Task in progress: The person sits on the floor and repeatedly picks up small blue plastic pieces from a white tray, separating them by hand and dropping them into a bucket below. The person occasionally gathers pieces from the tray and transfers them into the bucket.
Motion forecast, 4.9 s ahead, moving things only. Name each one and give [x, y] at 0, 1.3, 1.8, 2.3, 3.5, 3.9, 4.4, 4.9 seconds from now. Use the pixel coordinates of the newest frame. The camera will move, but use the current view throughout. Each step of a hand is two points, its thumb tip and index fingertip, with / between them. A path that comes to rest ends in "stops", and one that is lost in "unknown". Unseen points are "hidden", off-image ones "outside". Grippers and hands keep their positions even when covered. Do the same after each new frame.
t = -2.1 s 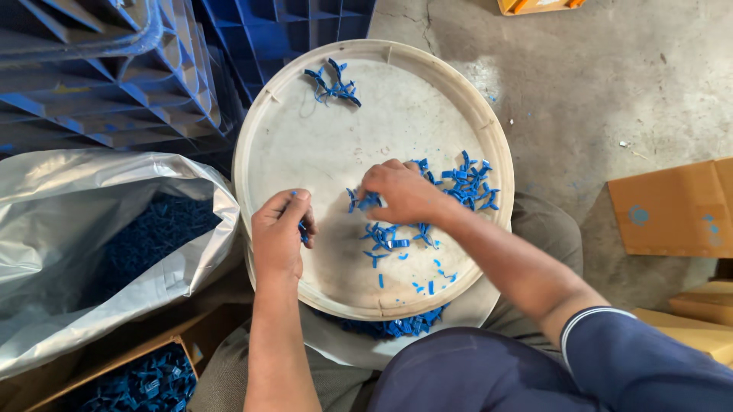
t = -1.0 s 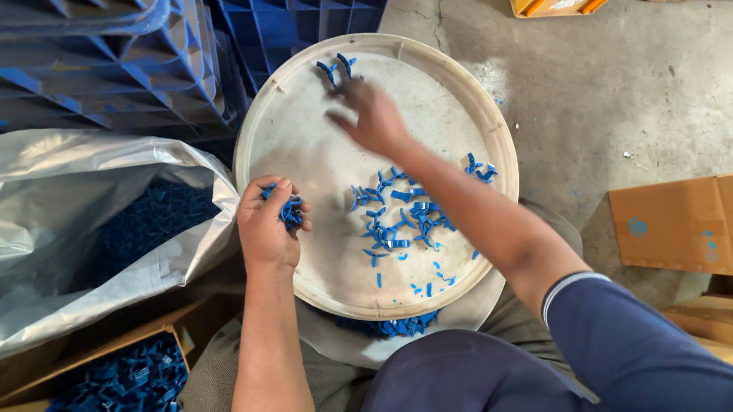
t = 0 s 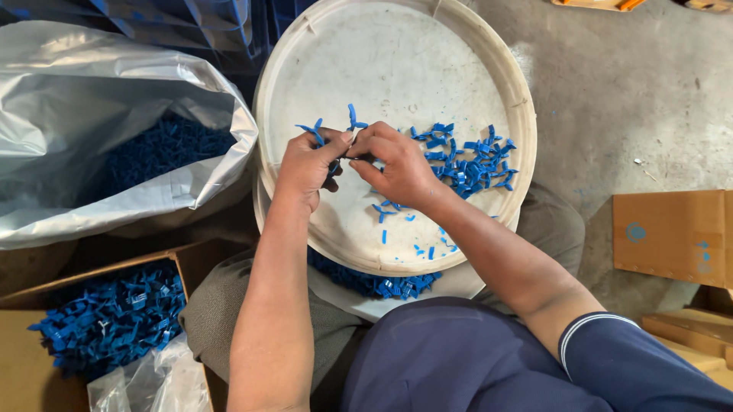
handful of blue plastic pieces: [329, 158] [319, 168] [328, 175] [361, 154] [76, 139] [85, 131] hidden hidden
small tangled cluster of blue plastic pieces: [338, 128] [330, 136] [349, 157] [382, 127] hidden hidden hidden hidden
left hand: [350, 133]/[346, 142] [342, 151]/[337, 156] [361, 157]/[351, 166] [384, 171]/[376, 173] [21, 114]/[14, 111] outside [409, 185]/[400, 192] [171, 85]/[159, 78]
right hand: [355, 164]/[354, 152] [353, 132]/[350, 131] [354, 150]/[364, 133] [378, 123]/[376, 119] [473, 149]/[468, 145] [461, 147]/[459, 147] [444, 148]/[433, 148] [452, 134]/[452, 133]

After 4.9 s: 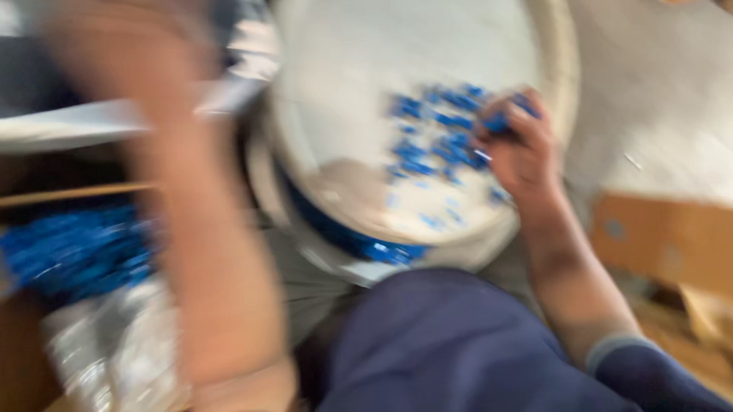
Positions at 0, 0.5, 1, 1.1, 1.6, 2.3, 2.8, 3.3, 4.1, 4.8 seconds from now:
round white tray: [424, 92] [424, 92] [424, 92] [424, 92] [424, 92] [424, 92] [424, 92] [407, 79] [397, 96] [423, 130]
pile of blue plastic pieces: [438, 132] [438, 132] [441, 123] [438, 120] [443, 141] [430, 159] [423, 143] [423, 143] [418, 120] [436, 175]
left hand: outside [351, 87]/[304, 9] [394, 165]/[397, 113] [399, 154]/[406, 123] [409, 197]/[416, 180] [396, 213]/[407, 201] [408, 210]/[408, 206] [347, 159]/[320, 141] [342, 145]/[304, 127] [343, 130]/[333, 133]
right hand: [515, 112]/[513, 110] [483, 148]/[502, 128] [459, 166]/[467, 115] [455, 164]/[461, 123] [444, 196]/[444, 164] [437, 231]/[428, 218] [435, 226]/[434, 210] [478, 153]/[488, 133] [391, 174]/[403, 137] [420, 226]/[416, 210]

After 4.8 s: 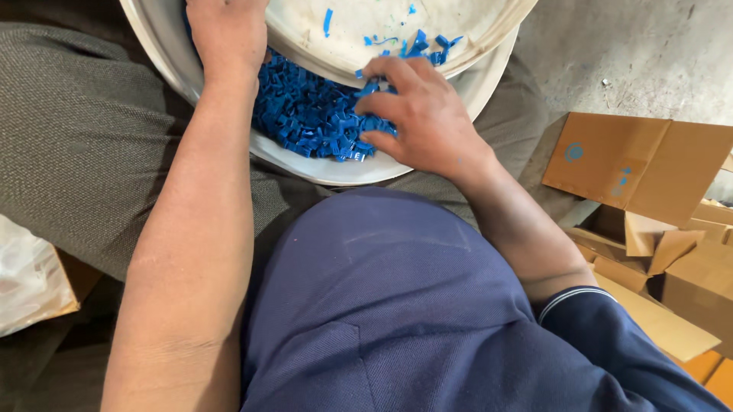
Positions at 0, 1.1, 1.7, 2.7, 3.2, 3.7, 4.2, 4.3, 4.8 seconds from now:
round white tray: [378, 6] outside outside outside outside outside outside outside outside
pile of blue plastic pieces: [395, 63] outside outside [363, 30] [353, 28] [344, 34] hidden hidden hidden
left hand: outside [253, 14]/outside [249, 7]/outside [248, 7]/outside [254, 10]/outside [253, 10]/outside [247, 7]/outside [250, 3]/outside outside
right hand: [367, 138]/[364, 114] [387, 111]/[389, 92] outside [360, 112]/[355, 91] [362, 36]/[360, 7] [352, 62]/[350, 34] [395, 123]/[393, 101] [406, 104]/[410, 93] [482, 10]/outside

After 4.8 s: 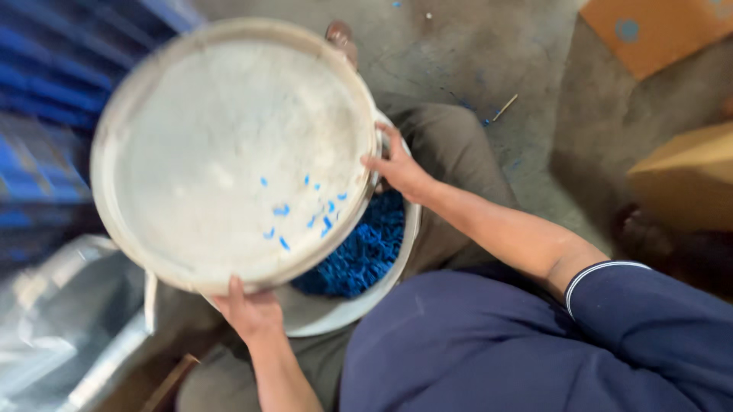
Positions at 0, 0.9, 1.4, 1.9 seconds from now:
round white tray: [235, 157] [284, 57] [292, 199] [260, 214]
left hand: [244, 280]/[208, 267] [334, 151]/[262, 130] [297, 333]/[291, 327] [270, 345]/[256, 343]
right hand: [368, 163]/[381, 130] [407, 145]/[405, 127] [398, 189]/[408, 150] [393, 208]/[396, 176]

